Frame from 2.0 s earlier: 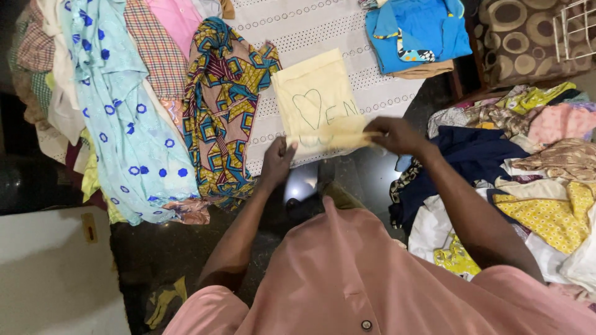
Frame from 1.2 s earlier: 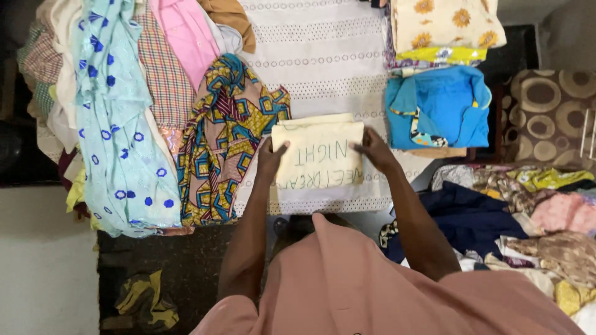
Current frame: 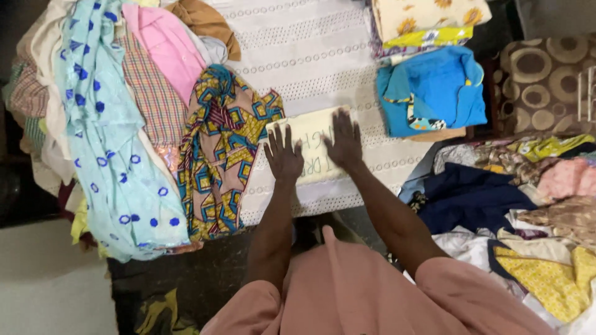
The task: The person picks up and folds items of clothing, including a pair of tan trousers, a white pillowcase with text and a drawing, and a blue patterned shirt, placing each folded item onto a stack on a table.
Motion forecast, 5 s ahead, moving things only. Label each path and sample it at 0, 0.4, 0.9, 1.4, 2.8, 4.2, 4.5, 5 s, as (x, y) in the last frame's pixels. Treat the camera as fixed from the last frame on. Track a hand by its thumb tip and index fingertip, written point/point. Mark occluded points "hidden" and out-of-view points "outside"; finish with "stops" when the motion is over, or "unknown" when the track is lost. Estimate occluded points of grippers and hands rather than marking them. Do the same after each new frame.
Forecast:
cream pillowcase with green text and heart drawing: (313, 145) (311, 149) (329, 159) (408, 156) (447, 78) (426, 82) stops
blue, yellow and pink wax-print garment: (222, 149) (222, 149) (222, 149) (222, 149) (222, 149) (212, 135) (220, 129) (241, 143)
left hand: (300, 143)/(288, 126) (275, 170)/(267, 166) (296, 167)/(297, 167) (371, 161)/(370, 147) (436, 72)/(422, 56) (178, 174)/(153, 169) (209, 168)/(193, 160) (261, 196)/(252, 179)
right hand: (321, 139)/(333, 114) (351, 144)/(357, 136) (362, 166)/(360, 154) (452, 171)/(450, 157) (478, 54)/(481, 40) (255, 203)/(252, 196) (256, 196)/(254, 189) (255, 163)/(248, 166)

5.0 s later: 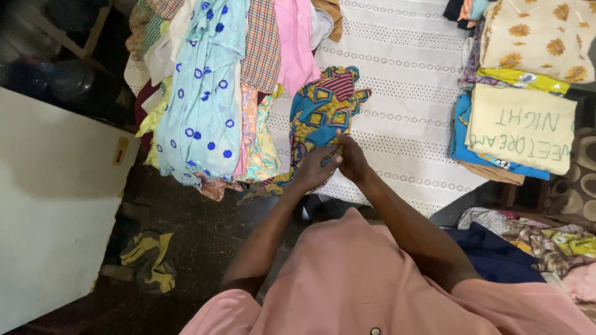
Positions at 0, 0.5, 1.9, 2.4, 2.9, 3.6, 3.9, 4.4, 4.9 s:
blue, yellow and pink wax-print garment: (319, 121) (333, 166) (358, 264) (374, 255) (330, 279) (358, 259) (362, 234) (387, 211) (411, 198)
left hand: (336, 161)/(334, 145) (311, 156)/(299, 155) (351, 265)/(360, 264) (346, 285)/(349, 279) (393, 324)/(390, 309) (334, 250)/(336, 237) (341, 250)/(352, 236) (309, 197)/(314, 187) (301, 169)/(302, 160)
right hand: (340, 134)/(331, 134) (386, 179)/(357, 180) (420, 305)/(398, 283) (443, 274)/(447, 266) (374, 309)/(376, 287) (390, 307)/(398, 292) (416, 272)/(427, 255) (574, 244)/(572, 233) outside

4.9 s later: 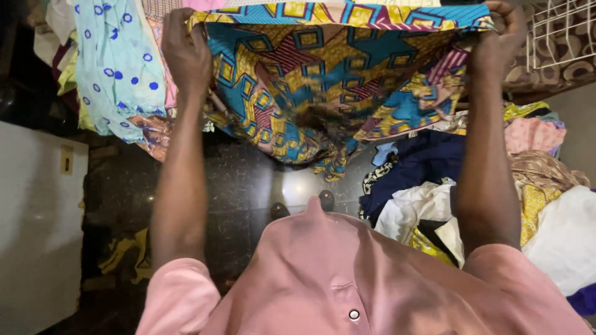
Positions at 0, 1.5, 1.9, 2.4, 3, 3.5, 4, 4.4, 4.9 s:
blue, yellow and pink wax-print garment: (331, 79) (320, 125) (298, 116) (253, 109) (295, 140) (297, 149) (296, 157) (292, 153) (296, 150)
left hand: (191, 30)/(188, 19) (273, 136)/(273, 126) (199, 118)/(198, 108) (104, 60)/(105, 51) (198, 106)/(197, 108) (276, 135)/(269, 141) (290, 133)/(288, 133) (289, 133)/(293, 129) (280, 137)/(274, 126)
right hand: (483, 16)/(486, 10) (349, 84)/(351, 85) (385, 66)/(382, 64) (338, 88)/(345, 78) (398, 95)/(386, 97) (316, 124)/(308, 128) (295, 123)/(295, 129) (289, 114)/(297, 110) (298, 113)/(301, 113)

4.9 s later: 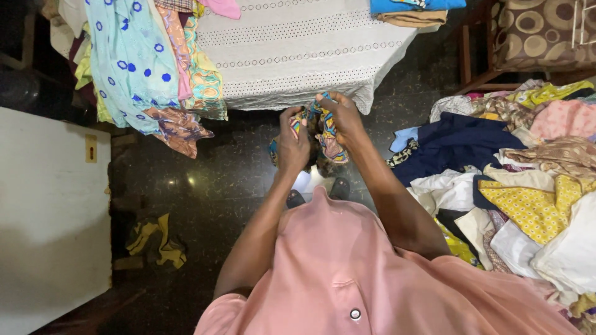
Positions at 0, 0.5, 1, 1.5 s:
blue, yellow and pink wax-print garment: (317, 135) (314, 132) (320, 140) (313, 148)
left hand: (301, 122)/(294, 111) (331, 145)/(323, 142) (314, 142)/(310, 136) (298, 132)/(284, 118)
right hand: (318, 96)/(320, 97) (319, 83)/(322, 84) (310, 132)/(307, 119) (314, 134)/(320, 138)

